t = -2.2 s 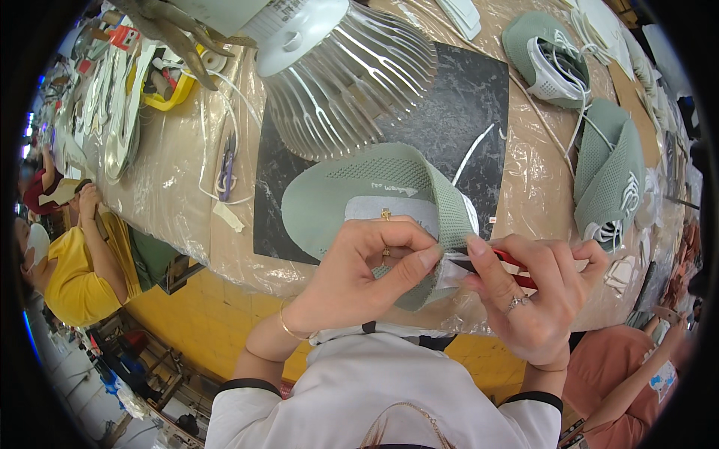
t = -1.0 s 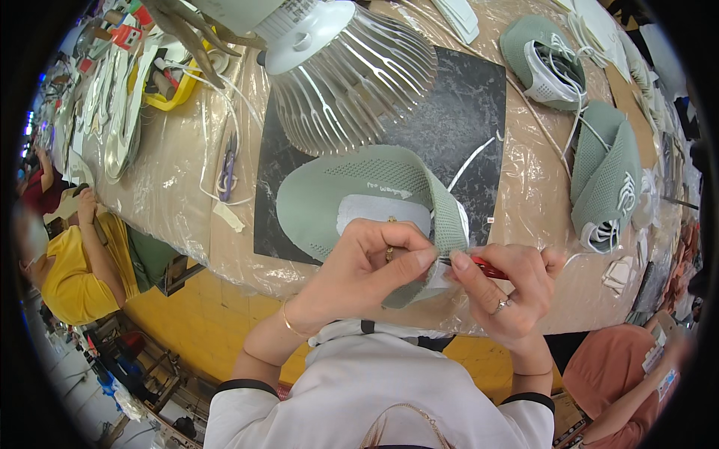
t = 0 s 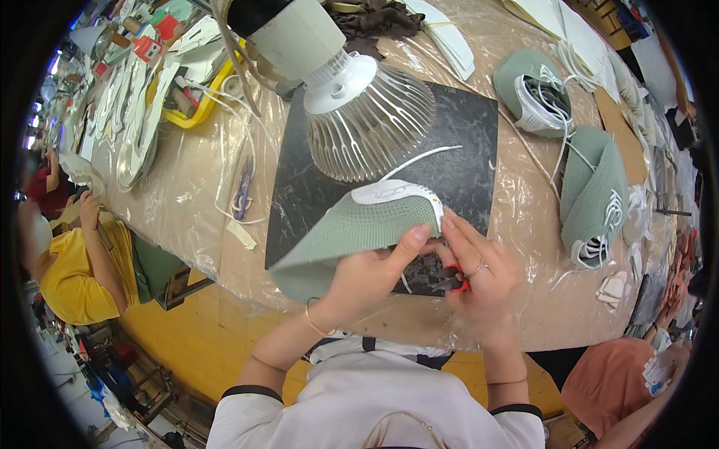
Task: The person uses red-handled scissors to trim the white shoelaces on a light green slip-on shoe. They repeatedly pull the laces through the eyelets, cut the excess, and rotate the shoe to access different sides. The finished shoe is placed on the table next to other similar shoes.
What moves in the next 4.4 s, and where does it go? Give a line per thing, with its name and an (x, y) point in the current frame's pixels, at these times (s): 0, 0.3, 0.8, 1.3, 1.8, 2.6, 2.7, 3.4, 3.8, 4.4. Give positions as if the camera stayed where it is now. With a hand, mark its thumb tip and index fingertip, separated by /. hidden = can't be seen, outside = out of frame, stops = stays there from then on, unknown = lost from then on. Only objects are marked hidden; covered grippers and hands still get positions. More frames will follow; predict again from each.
light green knit shoe upper: (357, 230) (366, 247) (369, 255) (366, 252) (363, 252) (371, 240) (376, 248) (405, 300) (406, 313) (402, 310)
red-handled scissors: (452, 280) (442, 276) (446, 273) (464, 284) (438, 274) (464, 270) (454, 291) (464, 246) (466, 247) (456, 268)
left hand: (419, 227)/(430, 213) (425, 244)/(424, 222) (435, 249)/(432, 230) (419, 251)/(421, 227) (423, 251)/(424, 233) (414, 261)/(424, 250) (423, 322)/(430, 304) (398, 252)/(405, 242) (400, 269)/(415, 270) (407, 267)/(416, 270)
right hand: (449, 261)/(444, 223) (451, 252)/(448, 219) (450, 248)/(451, 221) (439, 258)/(441, 229) (434, 251)/(435, 223) (440, 236)/(435, 217) (443, 244)/(438, 227) (448, 246)/(440, 240) (426, 256)/(424, 256) (437, 284)/(442, 244)

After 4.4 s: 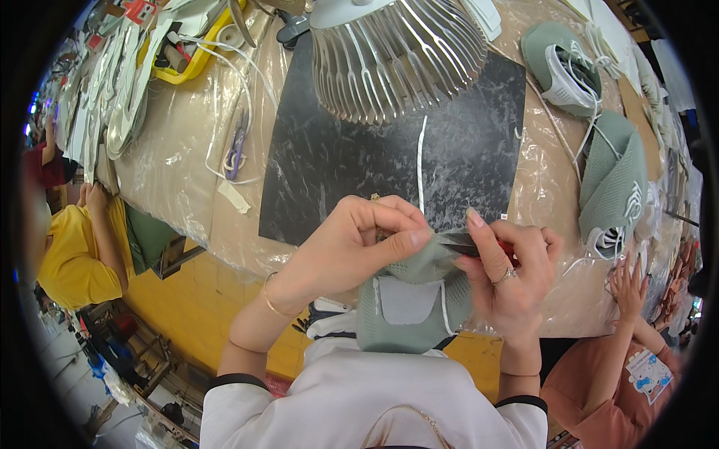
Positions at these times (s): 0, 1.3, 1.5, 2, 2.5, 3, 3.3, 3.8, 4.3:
light green knit shoe upper: (413, 290) (414, 282) (415, 283) (412, 279) (412, 277) (409, 271) stops
red-handled scissors: (477, 246) (459, 252) (457, 250) (457, 244) (451, 238) (450, 231) (466, 242) (466, 243) (448, 232)
left hand: (423, 241)/(432, 244) (414, 236)/(426, 234) (412, 237)/(423, 235) (405, 228)/(422, 205) (400, 230)/(411, 210) (408, 221)/(412, 208) (408, 221)/(415, 209) (411, 220)/(417, 210) (412, 217)/(423, 212)
right hand: (453, 261)/(465, 216) (439, 259)/(465, 226) (437, 259)/(463, 225) (437, 248)/(462, 213) (432, 244)/(455, 207) (433, 238)/(453, 201) (437, 240)/(451, 205) (444, 240)/(446, 213) (433, 240)/(451, 208)

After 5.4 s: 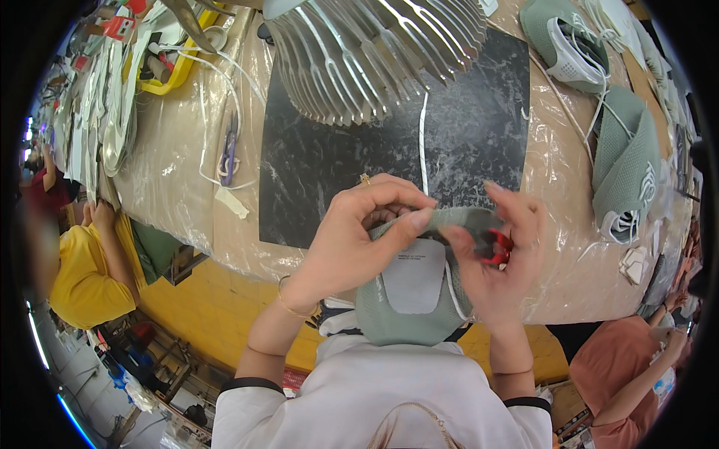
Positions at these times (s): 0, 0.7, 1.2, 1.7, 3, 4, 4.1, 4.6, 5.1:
light green knit shoe upper: (418, 273) (421, 272) (413, 290) (419, 297) (420, 296) (422, 285) stops
red-handled scissors: (494, 248) (488, 226) (489, 274) (508, 266) (510, 263) (504, 267) (504, 267) (504, 267) (497, 269)
left hand: (418, 213)/(428, 205) (439, 229)/(438, 222) (433, 261)/(446, 263) (438, 273)/(449, 268) (443, 272)/(450, 269) (434, 243)/(446, 251) (433, 242)/(446, 250) (435, 245)/(445, 255) (435, 243)/(445, 258)
right hand: (454, 232)/(487, 192) (455, 230)/(471, 184) (465, 286)/(487, 235) (481, 277)/(477, 244) (476, 281)/(476, 248) (465, 283)/(467, 248) (464, 283)/(467, 247) (467, 281)/(467, 249) (472, 281)/(463, 260)

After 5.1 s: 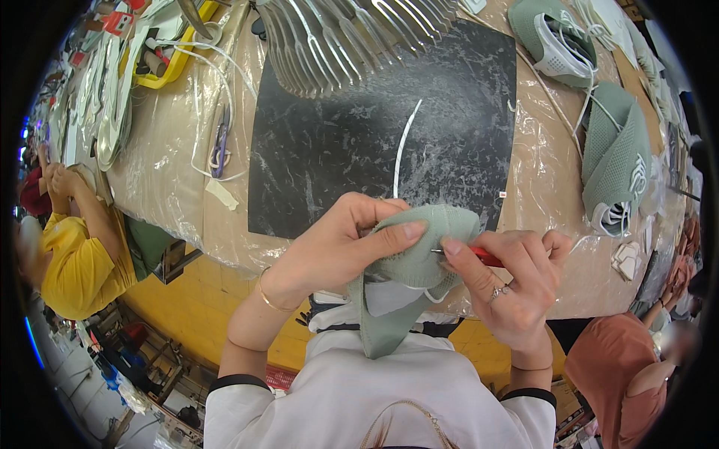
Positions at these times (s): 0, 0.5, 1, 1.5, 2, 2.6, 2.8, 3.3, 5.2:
light green knit shoe upper: (409, 274) (425, 273) (437, 277) (423, 269) (420, 261) (419, 259) (420, 260) (420, 259) (411, 266)
red-handled scissors: (485, 257) (481, 316) (456, 358) (492, 322) (481, 159) (478, 259) (482, 261) (483, 266) (456, 265)
left hand: (422, 230)/(432, 245) (397, 300)/(407, 278) (380, 290)/(392, 274) (391, 275)/(410, 251) (410, 253)/(419, 245) (415, 241)/(426, 233) (415, 247)/(423, 241) (418, 241)/(428, 235) (408, 237)/(414, 242)
right hand: (461, 271)/(450, 247) (442, 293)/(440, 268) (454, 308)/(440, 311) (458, 280)/(453, 271) (447, 200)/(471, 131) (454, 268)/(464, 232) (454, 269)/(463, 233) (457, 267)/(463, 238) (441, 275)/(449, 239)

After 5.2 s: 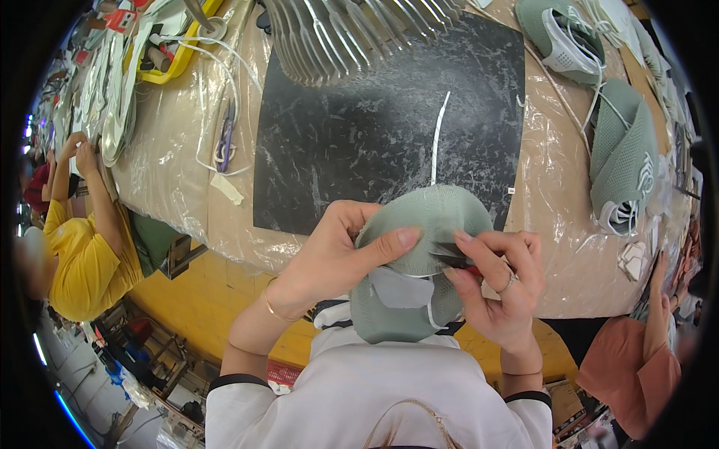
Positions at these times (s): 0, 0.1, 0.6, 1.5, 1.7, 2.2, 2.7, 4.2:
left hand: (416, 232)/(422, 238) (418, 235)/(424, 241) (425, 235)/(430, 241) (429, 232)/(431, 241) (430, 236)/(431, 246) (430, 236)/(432, 239) (429, 237)/(434, 243) (431, 244)/(435, 247)

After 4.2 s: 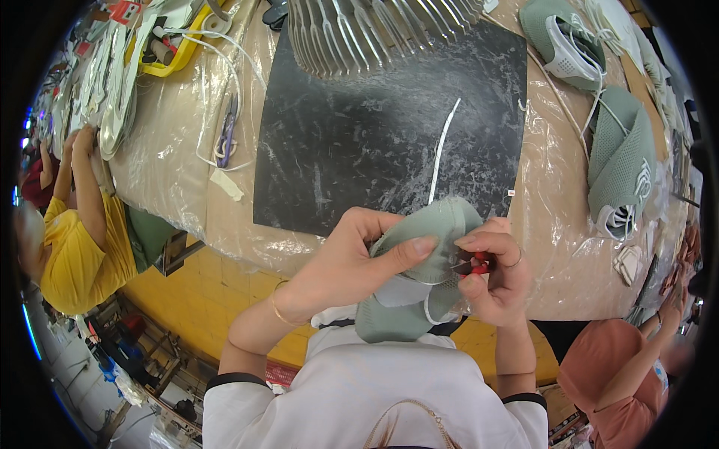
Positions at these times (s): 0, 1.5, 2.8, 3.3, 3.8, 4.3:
light green knit shoe upper: (418, 271) (417, 274) (418, 275) (425, 285) (417, 289) (420, 297)
red-handled scissors: (475, 264) (470, 268) (482, 337) (482, 296) (484, 280) (489, 288)
left hand: (433, 243)/(436, 247) (428, 254)/(432, 248) (378, 291)/(388, 293) (387, 278)/(408, 268) (387, 281)/(409, 281) (397, 290)/(417, 301)
right hand: (448, 283)/(461, 247) (451, 271)/(464, 251) (439, 338)/(453, 306) (454, 308)/(476, 281) (465, 293)/(484, 270) (473, 296)/(485, 279)

